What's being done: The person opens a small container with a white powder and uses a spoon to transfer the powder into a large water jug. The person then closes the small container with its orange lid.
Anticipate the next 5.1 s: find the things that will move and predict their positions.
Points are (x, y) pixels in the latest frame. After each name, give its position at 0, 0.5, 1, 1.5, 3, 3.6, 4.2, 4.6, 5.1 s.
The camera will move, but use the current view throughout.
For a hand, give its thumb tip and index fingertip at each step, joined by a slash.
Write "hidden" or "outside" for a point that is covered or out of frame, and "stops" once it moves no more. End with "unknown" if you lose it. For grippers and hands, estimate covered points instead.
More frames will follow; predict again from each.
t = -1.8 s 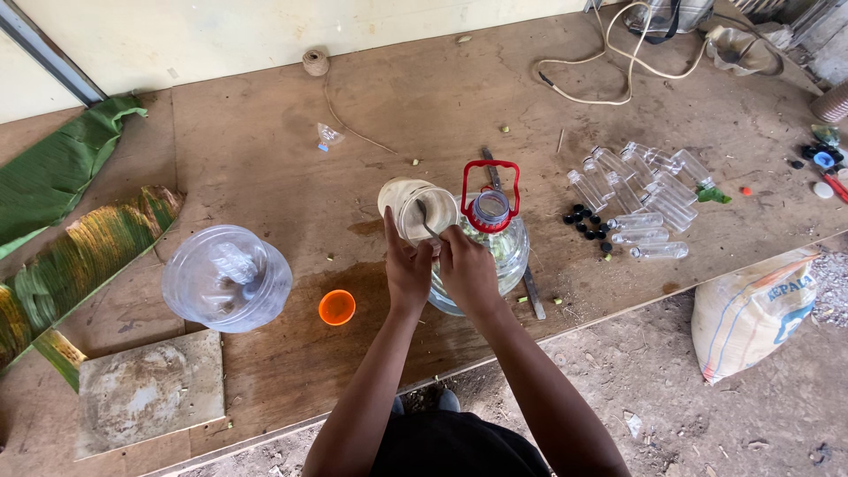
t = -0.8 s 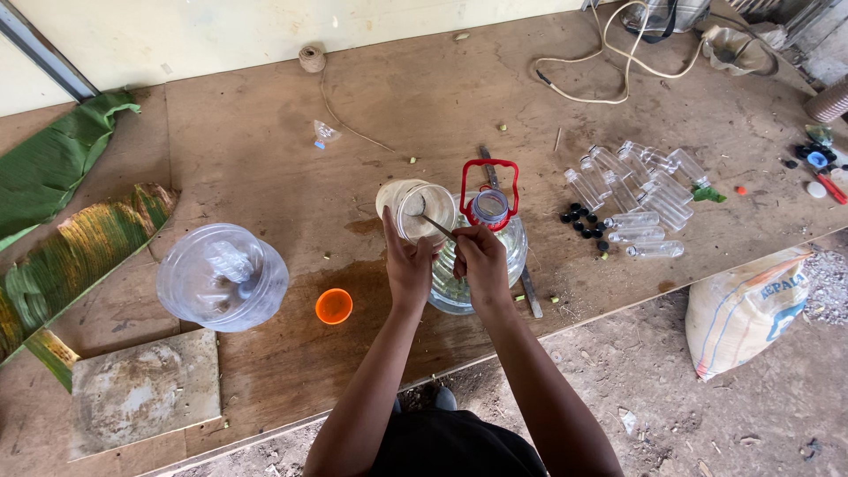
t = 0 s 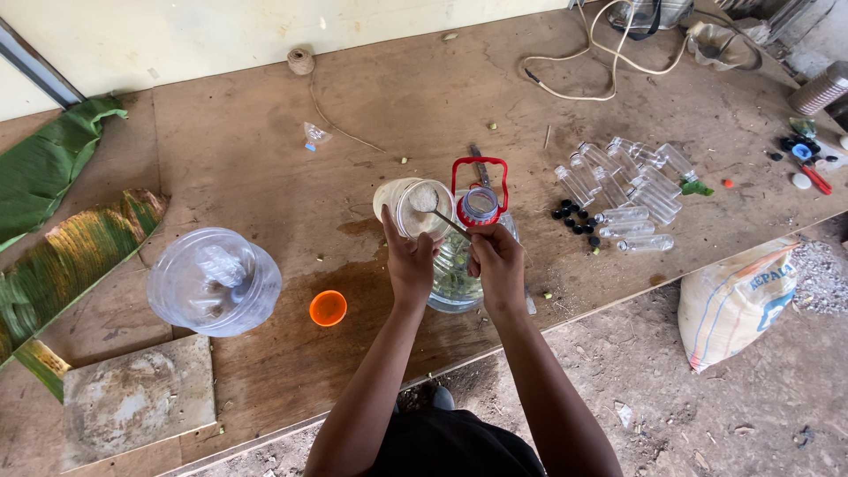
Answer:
metal spoon: (444, 217) (463, 217) (492, 210) (508, 211) stops
right hand: (477, 236)/(469, 234) (500, 239)/(492, 238) (522, 234)/(516, 231) (534, 238)/(531, 235) stops

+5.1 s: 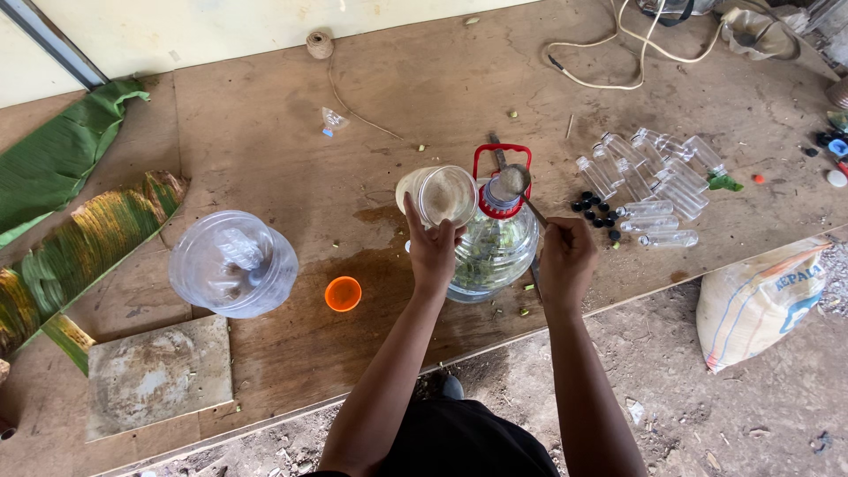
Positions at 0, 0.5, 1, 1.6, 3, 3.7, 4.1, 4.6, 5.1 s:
metal spoon: (527, 203) (531, 201) (528, 199) (530, 198) (471, 199) (470, 208) (465, 208) (480, 204) (517, 201)
right hand: (554, 226)/(549, 224) (554, 225)/(551, 222) (551, 223)/(548, 222) (551, 224)/(549, 220) (487, 226)/(488, 210) (486, 222)/(487, 220) (493, 221)/(488, 219) (517, 227)/(511, 223) (553, 223)/(547, 220)

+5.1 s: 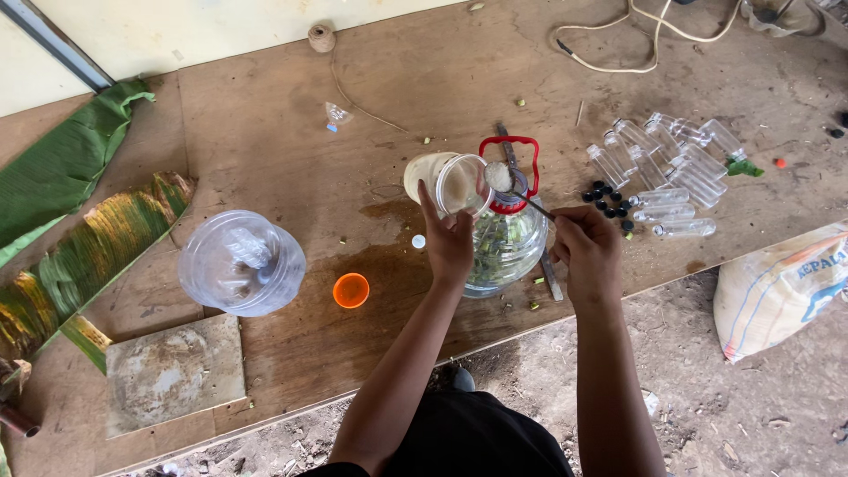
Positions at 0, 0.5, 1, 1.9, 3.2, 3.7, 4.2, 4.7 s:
metal spoon: (522, 196) (541, 193) (543, 192) (532, 197) (536, 197) (534, 197) (539, 193) (528, 198)

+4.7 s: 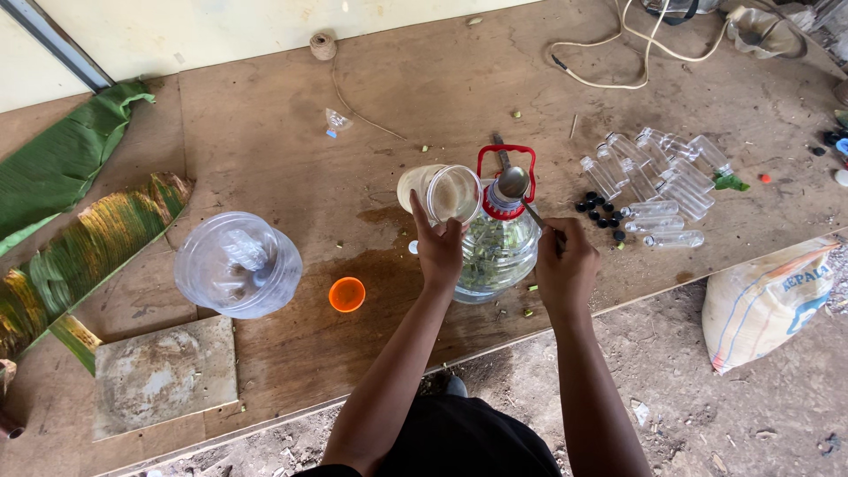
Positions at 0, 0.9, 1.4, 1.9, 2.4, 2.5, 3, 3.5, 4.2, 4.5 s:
small clear jar of white powder: (440, 193) (390, 216) (350, 237) (344, 248) (346, 244) (348, 246) (359, 257) (357, 255) (354, 250) (360, 257)
metal spoon: (526, 204) (395, 226) (355, 239) (348, 252) (350, 250) (354, 253) (363, 255) hidden hidden hidden
left hand: (454, 221)/(410, 194) (395, 241)/(362, 221) (357, 255)/(331, 239) (349, 268)/(328, 254) (349, 262)/(332, 250) (351, 265)/(336, 253) (361, 274)/(348, 265) (361, 273)/(348, 266) (355, 271)/(347, 268) (344, 294)/(330, 277)
right hand: (551, 229)/(547, 228) (414, 230)/(408, 227) (374, 238)/(375, 231) (360, 255)/(369, 249) (360, 251)/(366, 246) (365, 254)/(370, 250) (378, 261)/(378, 258) (360, 263)/(359, 256) (355, 264)/(352, 253) (365, 264)/(358, 256)

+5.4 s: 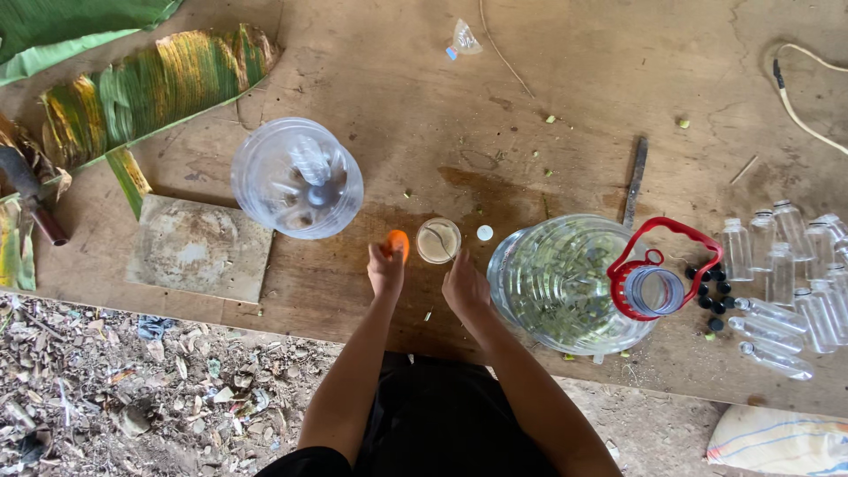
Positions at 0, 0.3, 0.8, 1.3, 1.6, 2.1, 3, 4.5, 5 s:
metal spoon: (441, 242) (457, 250) (457, 216) (461, 219) (461, 220) (458, 225) (455, 217) (469, 219) (461, 182)
orange lid: (398, 245) (395, 235) (449, 232) (446, 235) (451, 237) (451, 239) (445, 239) (442, 238) (439, 219)
left hand: (396, 252)/(387, 248) (382, 231)/(378, 212) (437, 222)/(440, 207) (429, 229)/(435, 211) (446, 265)/(446, 212) (453, 271)/(445, 213) (444, 274)/(426, 213) (444, 250)/(430, 222) (450, 246)/(422, 213)
right hand: (451, 269)/(464, 250) (464, 273)/(463, 272) (460, 251)/(466, 241) (452, 251)/(464, 238) (454, 249)/(460, 238) (452, 249)/(467, 230) (437, 247)/(467, 233) (417, 251)/(468, 230) (465, 213)/(470, 209)

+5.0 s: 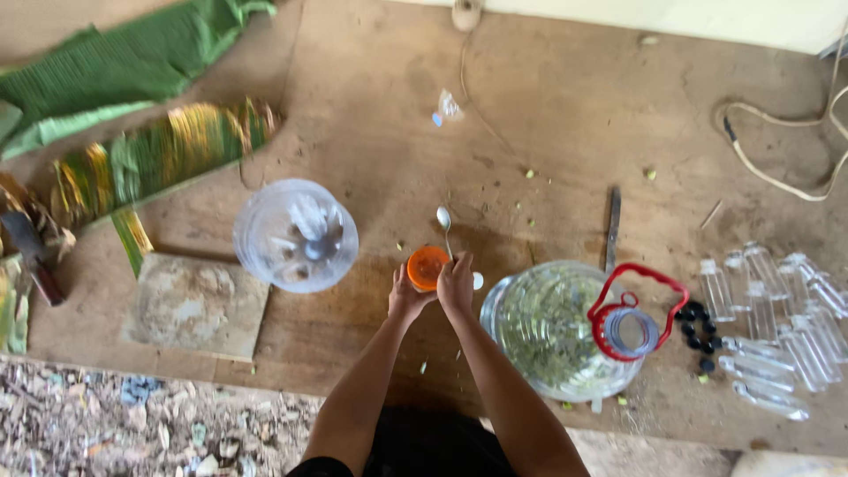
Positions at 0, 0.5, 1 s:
small clear jar of white powder: (428, 277) (426, 201) (434, 176)
metal spoon: (447, 232) (437, 170) (437, 146)
orange lid: (428, 268) (427, 184) (437, 164)
left hand: (439, 293)/(410, 262) (439, 210)/(413, 175) (445, 184)/(425, 158)
right hand: (451, 260)/(457, 257) (445, 193)/(446, 198) (442, 168)/(444, 153)

